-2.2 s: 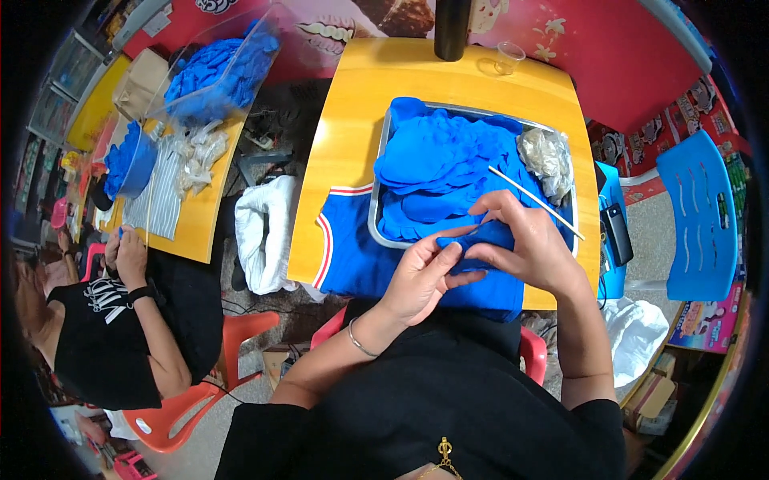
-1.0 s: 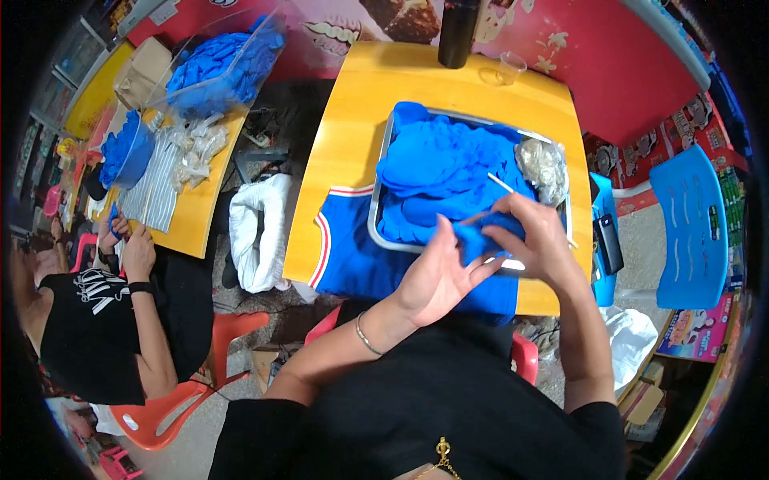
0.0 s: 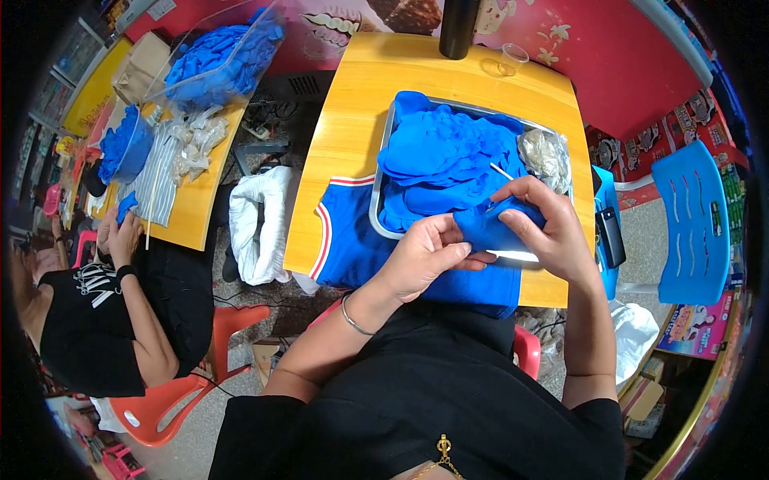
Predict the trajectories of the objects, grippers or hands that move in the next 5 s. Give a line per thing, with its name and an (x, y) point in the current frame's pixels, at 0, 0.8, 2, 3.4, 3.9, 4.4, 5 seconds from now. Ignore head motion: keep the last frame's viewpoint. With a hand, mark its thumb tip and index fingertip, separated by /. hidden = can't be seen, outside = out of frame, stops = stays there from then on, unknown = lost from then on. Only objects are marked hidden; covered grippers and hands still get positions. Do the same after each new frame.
blue fabric piece: (490, 228) (492, 228) (492, 232) (492, 236) (508, 239) (489, 227) (484, 251)
left hand: (476, 240)/(487, 219) (474, 244)/(480, 218) (481, 240)/(481, 223) (475, 240)/(475, 222) (420, 178)/(490, 182) (478, 238)/(481, 212) (463, 261)/(475, 239)
right hand: (505, 212)/(504, 196) (507, 209)/(505, 197) (497, 239)/(499, 210) (490, 243)/(503, 214) (502, 249)/(513, 231) (496, 234)/(506, 207) (503, 264)/(516, 245)

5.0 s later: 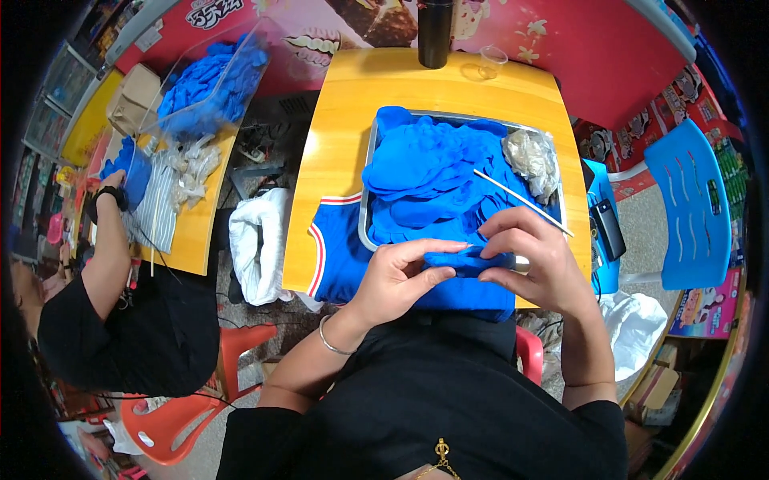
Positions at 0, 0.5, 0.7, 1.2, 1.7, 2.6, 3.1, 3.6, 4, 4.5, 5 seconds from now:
blue fabric piece: (469, 259) (461, 272) (466, 265) (465, 290) (460, 290) (461, 268) (489, 281) (487, 235) (511, 258) (572, 289) (574, 300)
left hand: (450, 270)/(460, 248) (450, 279)/(463, 262) (448, 284)/(464, 271) (453, 304)/(452, 289) (450, 301)/(445, 290) (460, 270)/(451, 264) (403, 199)/(448, 192) (462, 232)/(489, 221) (527, 274)/(524, 251) (579, 271)/(573, 269) (583, 267)/(576, 276)
right hand: (489, 271)/(498, 251) (490, 279)/(495, 266) (490, 278)/(495, 270) (478, 307)/(487, 288) (470, 302)/(485, 292) (474, 274)/(478, 257) (517, 277)/(521, 273) (497, 231)/(509, 230) (529, 258)/(536, 263) (583, 288)/(584, 292) (582, 295)/(583, 299)

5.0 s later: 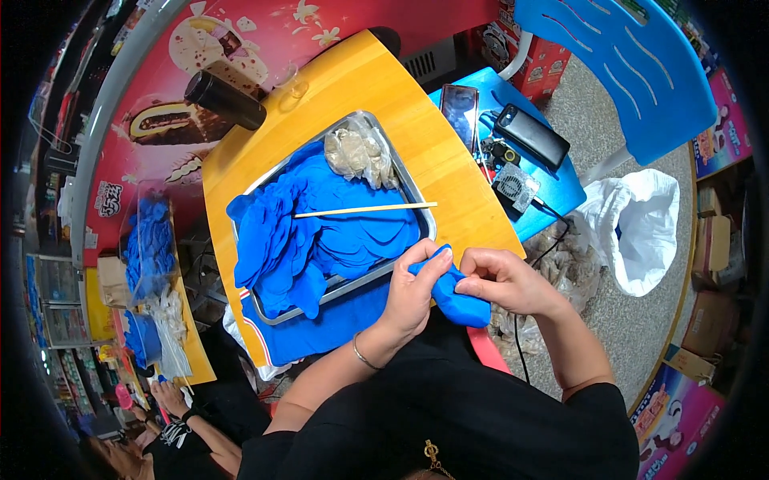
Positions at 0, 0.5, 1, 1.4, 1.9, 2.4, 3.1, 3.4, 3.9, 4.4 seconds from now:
blue fabric piece: (454, 295) (450, 296) (456, 267) (424, 275) (569, 242) (626, 224) hidden hidden hidden hidden
left hand: (451, 249)/(448, 264) (444, 244)/(451, 255) (401, 239)/(462, 239) (418, 268)/(431, 260) (451, 300)/(466, 308) (476, 303)/(485, 307) (493, 298)/(499, 303) (502, 301)/(509, 295) unknown
right hand: (462, 286)/(473, 284) (457, 286)/(469, 286) (463, 256)/(474, 260) (432, 269)/(443, 270) (583, 235)/(583, 239) (634, 216)/(634, 224) (599, 206)/(601, 206) (620, 197)/(619, 199) (660, 201)/(659, 192) (422, 230)/(407, 222)

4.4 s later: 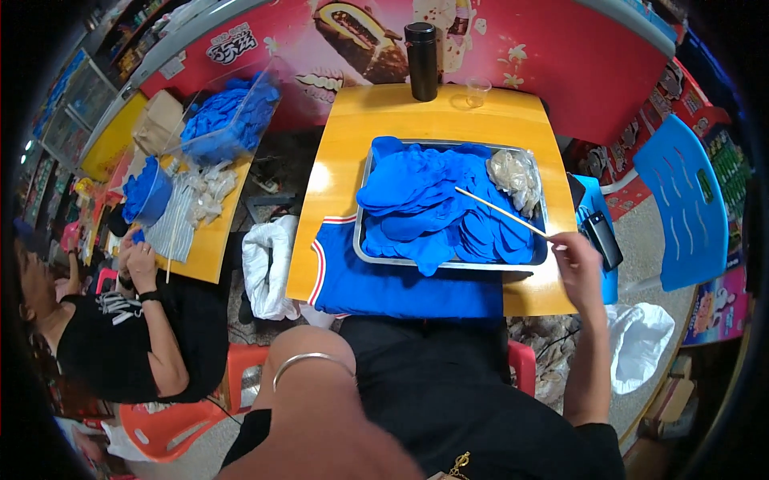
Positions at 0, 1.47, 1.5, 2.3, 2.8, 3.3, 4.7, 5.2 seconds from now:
blue fabric piece: (430, 251) (433, 259) (433, 259) (448, 271) (442, 270) (439, 254) (432, 288) (427, 280)
left hand: outside (417, 263)/(412, 260) (418, 264)/(413, 260) (446, 299)/(432, 278) (436, 281)/(432, 275) (438, 279)/(430, 269) (435, 307)/(428, 289) (422, 291)/(421, 277)
right hand: (557, 248)/(554, 237) (442, 271)/(438, 269) (443, 273)/(439, 271) (433, 285)/(451, 292) (440, 275)/(446, 277) (444, 273)/(457, 271) (431, 298)/(439, 281) (428, 296)/(435, 278)

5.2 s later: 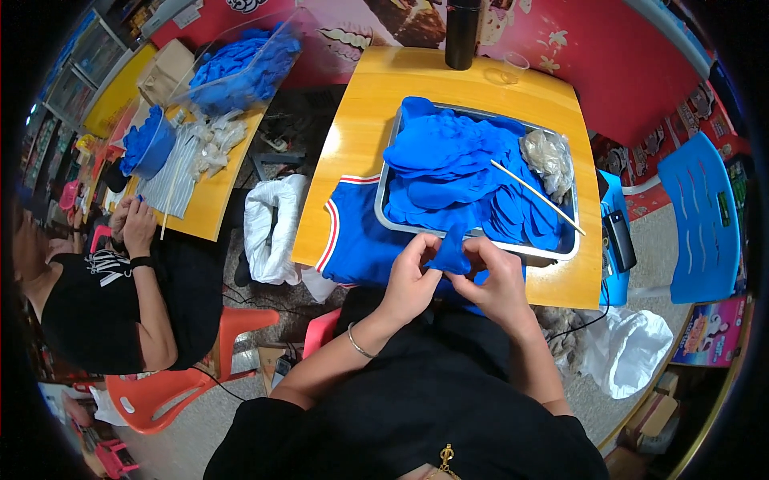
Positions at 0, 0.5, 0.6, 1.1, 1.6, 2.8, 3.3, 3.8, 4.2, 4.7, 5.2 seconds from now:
blue fabric piece: (452, 252) (450, 240) (450, 238) (427, 240) (412, 227) (408, 213) (427, 236) (438, 230) (430, 244) (440, 246) (434, 255)
left hand: (447, 263)/(447, 248) (447, 253)/(433, 241) (446, 251)/(428, 237) (426, 247)/(416, 225) (406, 223)/(412, 211) (396, 212)/(396, 205) (427, 246)/(434, 232) (423, 229)/(426, 221) (433, 246)/(424, 246) (435, 245)/(437, 240) (431, 243)/(432, 246)
right hand: (455, 270)/(466, 251) (459, 247)/(465, 224) (458, 245)/(465, 222) (447, 246)/(445, 234) (440, 237)/(444, 228) (432, 225)/(432, 218) (446, 231)/(441, 223) (443, 243)/(443, 236) (450, 243)/(452, 245) (453, 234)/(458, 228) (451, 246)/(454, 245)

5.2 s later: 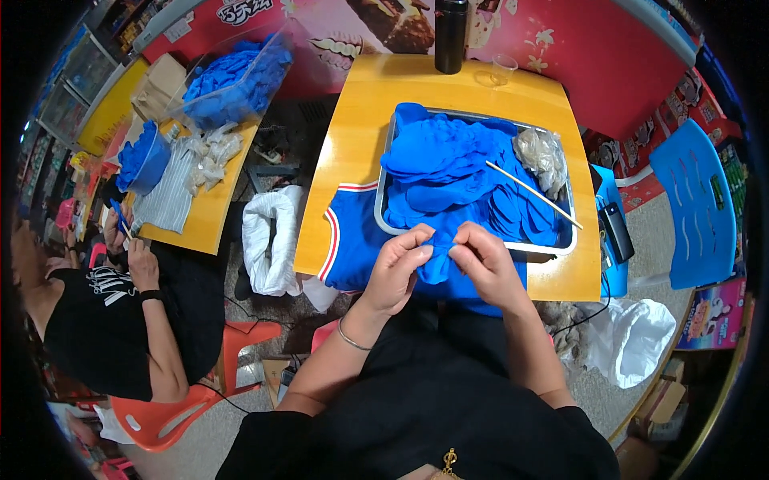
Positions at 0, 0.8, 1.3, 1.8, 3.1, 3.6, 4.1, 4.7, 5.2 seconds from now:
blue fabric piece: (437, 258) (443, 244) (441, 242) (435, 247) (452, 253) (452, 257) (457, 259) (444, 257) (447, 255)
left hand: (434, 246)/(435, 249) (446, 251)/(441, 251) (443, 253)/(438, 251) (423, 245)/(426, 233) (445, 242)/(443, 244) (451, 261)/(443, 253) (453, 266)/(456, 261) (447, 257)/(452, 251) (447, 258)/(448, 249)
right hand: (454, 248)/(457, 247) (452, 257)/(466, 228) (464, 248)/(471, 225) (454, 258)/(458, 235) (459, 251)/(466, 238) (462, 253)/(473, 249) (469, 245)/(475, 250) (457, 270)/(464, 254) (462, 260)/(467, 256)

